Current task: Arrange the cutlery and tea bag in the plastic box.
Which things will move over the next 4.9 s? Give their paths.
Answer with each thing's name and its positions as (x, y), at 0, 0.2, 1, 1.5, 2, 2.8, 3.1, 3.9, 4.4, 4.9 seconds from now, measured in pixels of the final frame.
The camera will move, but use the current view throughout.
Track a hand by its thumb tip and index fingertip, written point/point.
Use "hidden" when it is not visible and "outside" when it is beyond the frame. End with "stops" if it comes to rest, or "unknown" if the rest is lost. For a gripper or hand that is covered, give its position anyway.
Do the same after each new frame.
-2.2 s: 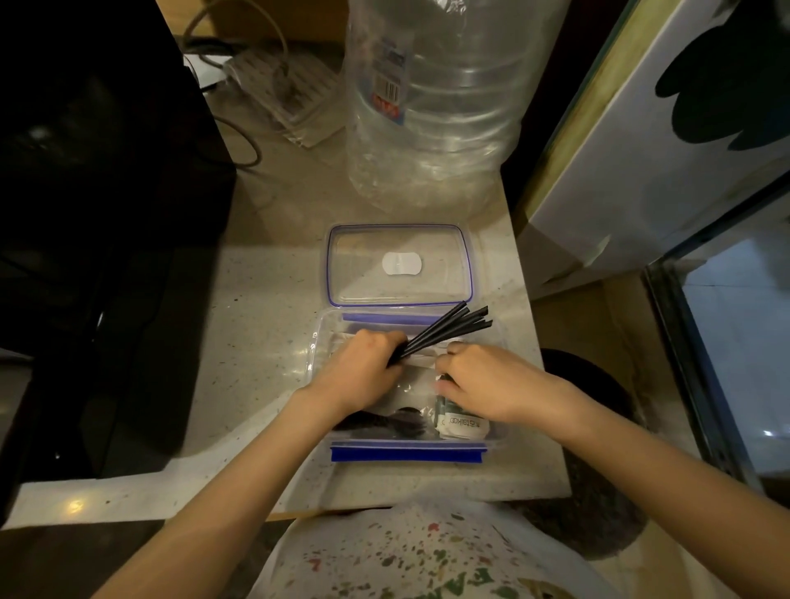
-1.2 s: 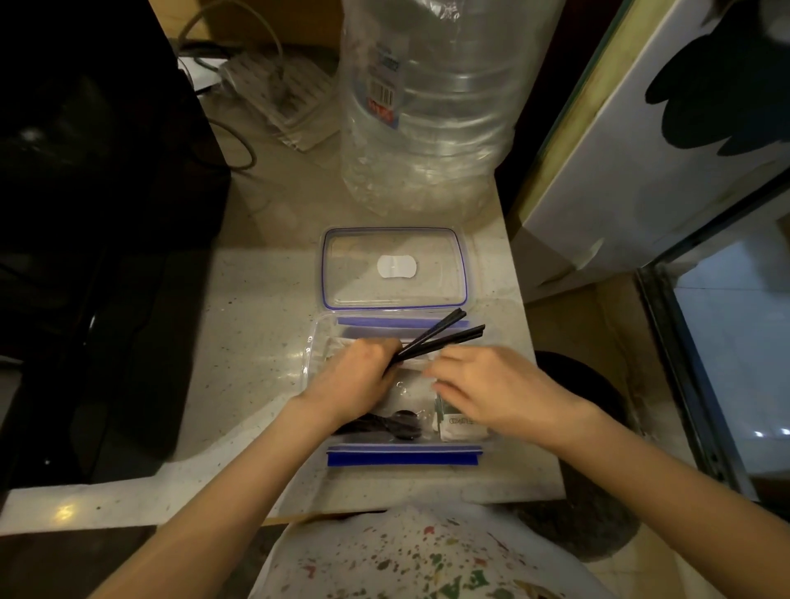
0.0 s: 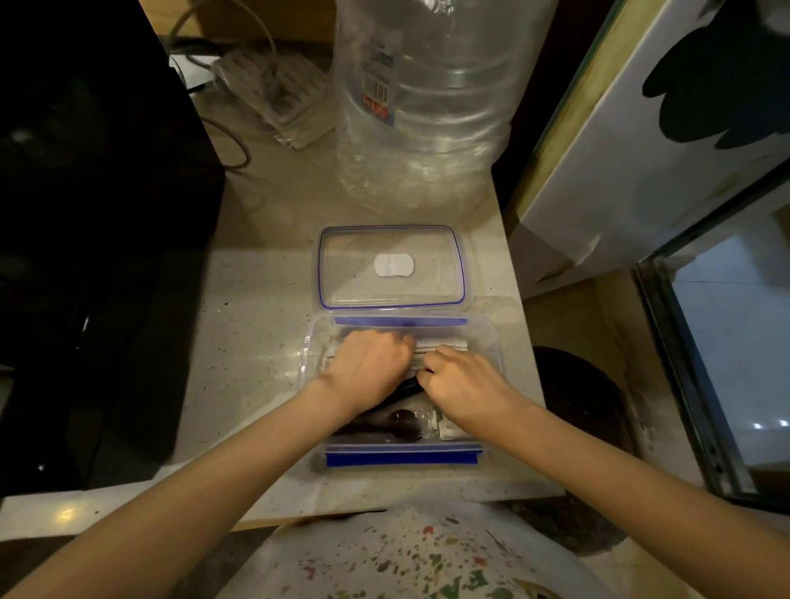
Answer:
bundle of black straws: (404, 389) (399, 385) (399, 385) (399, 385) (404, 378) (400, 368) (401, 368) (402, 384) (401, 379) (385, 385)
white paper-wrapped straws: (417, 348) (420, 349) (406, 347) (394, 346) (397, 343) (398, 345) (398, 345) (387, 344) (386, 344) (394, 350)
left hand: (405, 348)/(403, 341) (406, 345)/(398, 341) (374, 354)/(380, 336) (352, 336)/(359, 327) (400, 366)/(385, 363) (382, 382)/(379, 365) (382, 381)/(379, 361) (380, 389)/(378, 380) (375, 378)/(377, 371) (347, 409)/(349, 404)
right hand: (433, 378)/(423, 370) (425, 387)/(424, 378) (425, 356)/(417, 345) (439, 359)/(431, 356) (414, 346)/(409, 338) (435, 381)/(430, 376) (434, 354)/(425, 349) (438, 348)/(428, 341) (454, 384)/(443, 372) (399, 389)/(393, 381)

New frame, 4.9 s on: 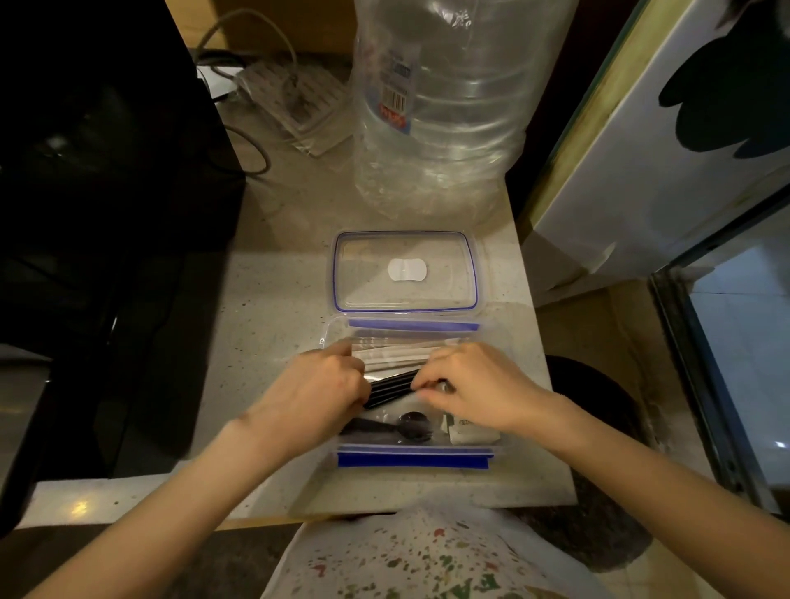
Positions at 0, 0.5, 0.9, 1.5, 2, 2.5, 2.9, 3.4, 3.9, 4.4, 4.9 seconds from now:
bundle of black straws: (397, 387) (398, 385) (401, 382) (405, 378) (409, 372) (410, 381) stops
black spoons in clear wrappers: (393, 427) (391, 427) (386, 425) (380, 433) (373, 432) (393, 428) stops
left hand: (360, 409)/(361, 405) (341, 389)/(343, 394) (325, 399)/(337, 398) (379, 393)/(366, 388) (377, 382)/(375, 380) (359, 383)/(362, 372) (368, 353)/(372, 348) (356, 393)/(364, 366) (360, 342)/(370, 338) (367, 346)/(366, 356) (397, 353)/(387, 363)
right hand: (412, 391)/(405, 383) (407, 417)/(396, 398) (412, 413)/(400, 412) (383, 419)/(393, 416) (372, 422)/(385, 412) (425, 347)/(422, 346) (449, 371)/(440, 365) (449, 379)/(435, 364) (451, 360)/(434, 354) (453, 353)/(434, 344) (495, 327)/(476, 315)

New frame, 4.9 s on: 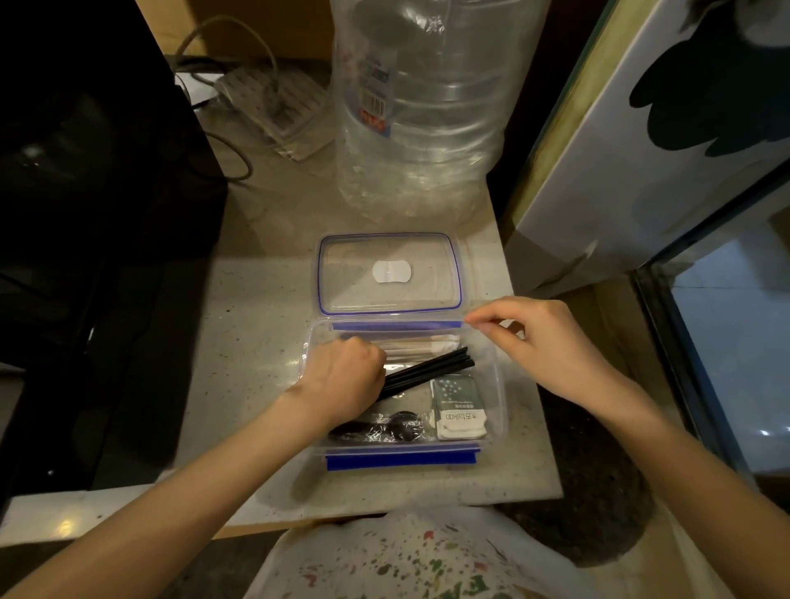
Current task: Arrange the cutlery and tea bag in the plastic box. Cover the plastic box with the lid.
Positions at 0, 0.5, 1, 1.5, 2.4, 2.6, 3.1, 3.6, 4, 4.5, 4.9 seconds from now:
clear lid with blue seal: (390, 272) (391, 272) (391, 269) (402, 225) (403, 365) (404, 364) (402, 368) (404, 373) (402, 365) (402, 372) (402, 374)
left hand: (382, 354)/(373, 365) (325, 264)/(319, 259) (312, 278)/(313, 278) (287, 259)/(290, 251) (319, 390)/(298, 346) (317, 382)/(297, 342) (318, 384)/(298, 342) (391, 485)/(380, 425) (381, 471)/(382, 410) (385, 474)/(384, 423) (402, 437)/(386, 400)
right hand: (477, 326)/(458, 314) (482, 264)/(479, 265) (471, 278)/(471, 284) (505, 247)/(494, 248) (480, 362)/(487, 325) (481, 364)/(490, 329) (481, 364)/(487, 328) (427, 458)/(416, 408) (431, 475)/(418, 416) (429, 463)/(418, 416) (427, 410)/(418, 385)

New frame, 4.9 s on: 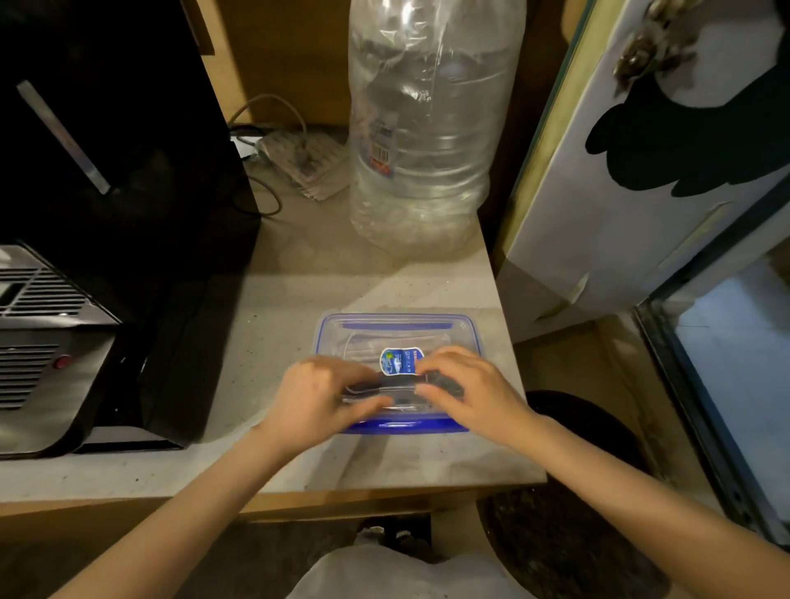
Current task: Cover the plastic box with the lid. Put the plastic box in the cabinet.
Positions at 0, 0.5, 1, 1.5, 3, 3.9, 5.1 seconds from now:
clear plastic box with blue latches: (399, 382) (401, 384) (401, 383) (400, 368) outside hidden hidden
clear lid with blue seal: (400, 362) (403, 365) (402, 364) (399, 350) outside hidden hidden
left hand: (395, 396)/(385, 377) (399, 322)/(373, 308) (395, 321)/(378, 311) (388, 305)/(366, 280) outside unknown
right hand: (419, 385)/(412, 368) (402, 330)/(411, 303) (401, 323)/(402, 305) (409, 308)/(422, 311) outside unknown

